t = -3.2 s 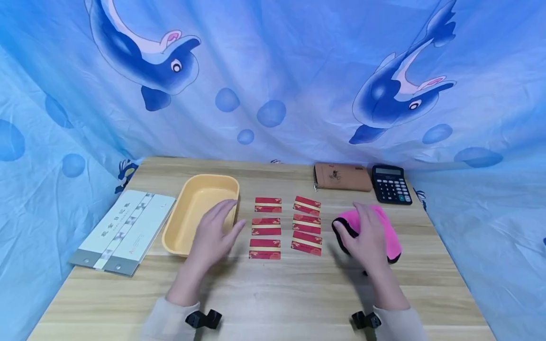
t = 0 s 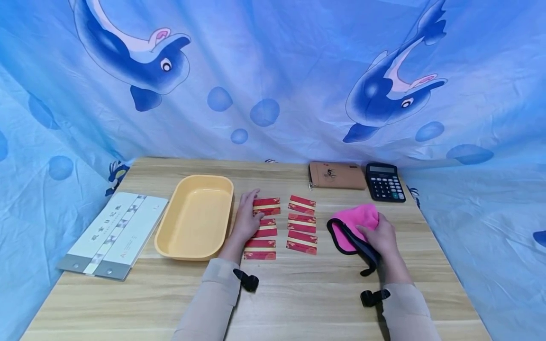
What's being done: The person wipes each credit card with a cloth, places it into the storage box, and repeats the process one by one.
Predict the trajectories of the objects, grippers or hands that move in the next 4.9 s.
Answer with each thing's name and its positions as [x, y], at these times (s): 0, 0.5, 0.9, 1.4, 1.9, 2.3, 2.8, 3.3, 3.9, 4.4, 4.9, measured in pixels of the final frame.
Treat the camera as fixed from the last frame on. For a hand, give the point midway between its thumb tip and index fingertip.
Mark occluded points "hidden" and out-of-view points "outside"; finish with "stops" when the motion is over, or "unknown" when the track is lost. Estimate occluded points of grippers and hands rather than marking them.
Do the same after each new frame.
pink cloth with black trim: [357, 228] [358, 227] [360, 227] [339, 221] [313, 217] [301, 221] [313, 214] [298, 217] [319, 216] stops
red credit card: [267, 207] [275, 206] [281, 201] [286, 197] [293, 198] [293, 198] [292, 199] [280, 196] [276, 200] [269, 201] [263, 194]
left hand: [256, 201] [262, 204] [267, 202] [268, 194] [279, 199] [281, 200] [276, 200] [274, 199] [256, 192] [266, 196] [258, 187]
right hand: [366, 220] [365, 217] [367, 209] [335, 200] [305, 193] [284, 199] [301, 190] [285, 195] [310, 194] [314, 194] [315, 191]

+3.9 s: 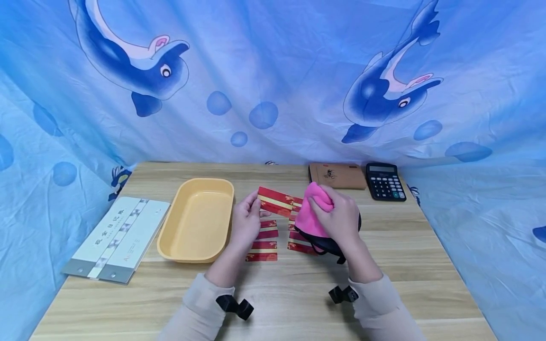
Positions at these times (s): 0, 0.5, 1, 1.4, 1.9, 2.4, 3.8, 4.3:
pink cloth with black trim: [317, 216] [317, 216] [317, 214] [314, 216] [310, 220] [311, 221] [292, 222] [310, 214]
red credit card: [275, 202] [266, 204] [260, 197] [273, 198] [286, 203] [292, 206] [300, 191] [274, 197]
left hand: [256, 194] [266, 197] [257, 188] [261, 196] [272, 203] [280, 207] [276, 204] [257, 196]
right hand: [309, 194] [313, 194] [314, 192] [311, 194] [303, 198] [302, 197] [275, 199] [304, 191]

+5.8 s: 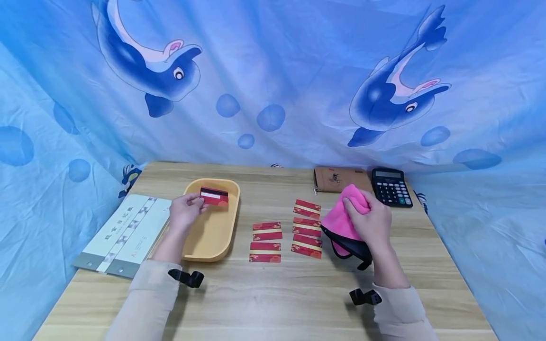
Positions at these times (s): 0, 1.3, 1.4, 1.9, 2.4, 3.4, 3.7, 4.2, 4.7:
pink cloth with black trim: [346, 222] [349, 225] [350, 225] [353, 229] stops
left hand: [195, 198] [218, 183] [231, 183] [270, 196] [286, 205] [297, 204] [296, 204] stops
right hand: [347, 196] [349, 200] [350, 201] [354, 205] [355, 206] stops

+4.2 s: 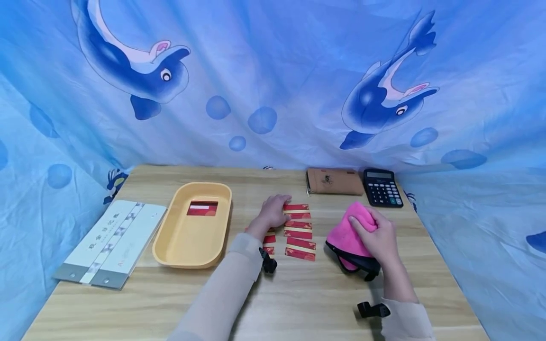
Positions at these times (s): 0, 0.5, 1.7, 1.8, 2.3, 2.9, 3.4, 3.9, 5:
pink cloth with black trim: [351, 235] [348, 235] [338, 227] [335, 225] [316, 220] [296, 223] [310, 218] [297, 222] [321, 221]
red credit card: [297, 211] [295, 210] [299, 192] [298, 193] [295, 198] [308, 192] [289, 202] [283, 200] [263, 193]
left hand: [287, 207] [285, 205] [281, 190] [279, 190] [280, 198] [282, 200] [274, 200] [276, 201] [251, 183]
right hand: [352, 212] [350, 212] [337, 204] [333, 202] [310, 194] [284, 202] [306, 195] [285, 202] [320, 198]

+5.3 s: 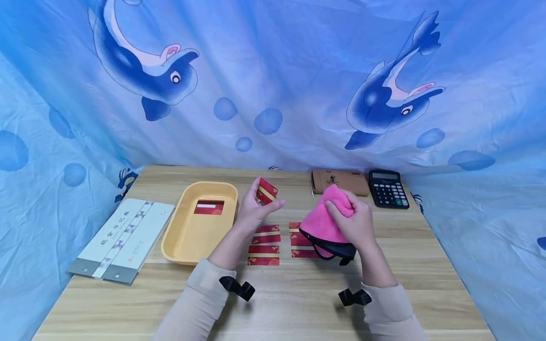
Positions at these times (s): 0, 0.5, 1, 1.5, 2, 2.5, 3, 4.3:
pink cloth with black trim: [327, 220] [328, 220] [319, 220] [310, 215] [296, 217] [309, 214] [320, 216] [323, 219]
red credit card: [267, 192] [272, 188] [283, 193] [292, 197] [289, 195] [286, 193] [259, 185] [212, 205]
left hand: [265, 187] [259, 175] [270, 190] [280, 200] [280, 197] [268, 193] [239, 185] [193, 205]
right hand: [327, 197] [330, 196] [317, 198] [304, 193] [285, 194] [307, 190] [318, 192] [323, 194]

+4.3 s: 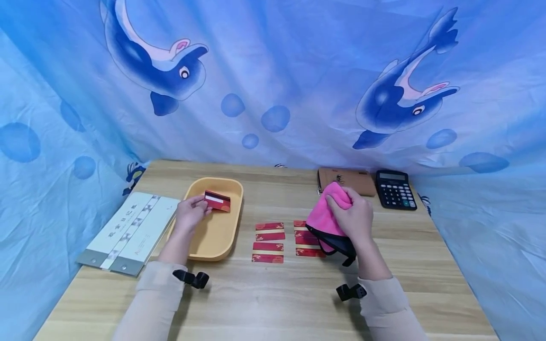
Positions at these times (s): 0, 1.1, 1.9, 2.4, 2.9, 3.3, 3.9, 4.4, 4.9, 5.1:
pink cloth with black trim: [329, 218] [342, 220] [345, 222] [347, 223] [347, 225] [346, 226] [345, 226] [331, 224] [305, 221] [301, 220]
red credit card: [270, 231] [270, 231] [270, 231] [274, 228] [275, 228] [275, 228] [280, 227] [290, 204] [308, 190] [310, 188]
left hand: [199, 200] [235, 189] [271, 221] [265, 226] [268, 229] [268, 228] [268, 220] [275, 202] [289, 198] [285, 197]
right hand: [329, 193] [343, 195] [347, 198] [348, 200] [349, 201] [348, 202] [346, 202] [327, 201] [294, 200] [294, 198]

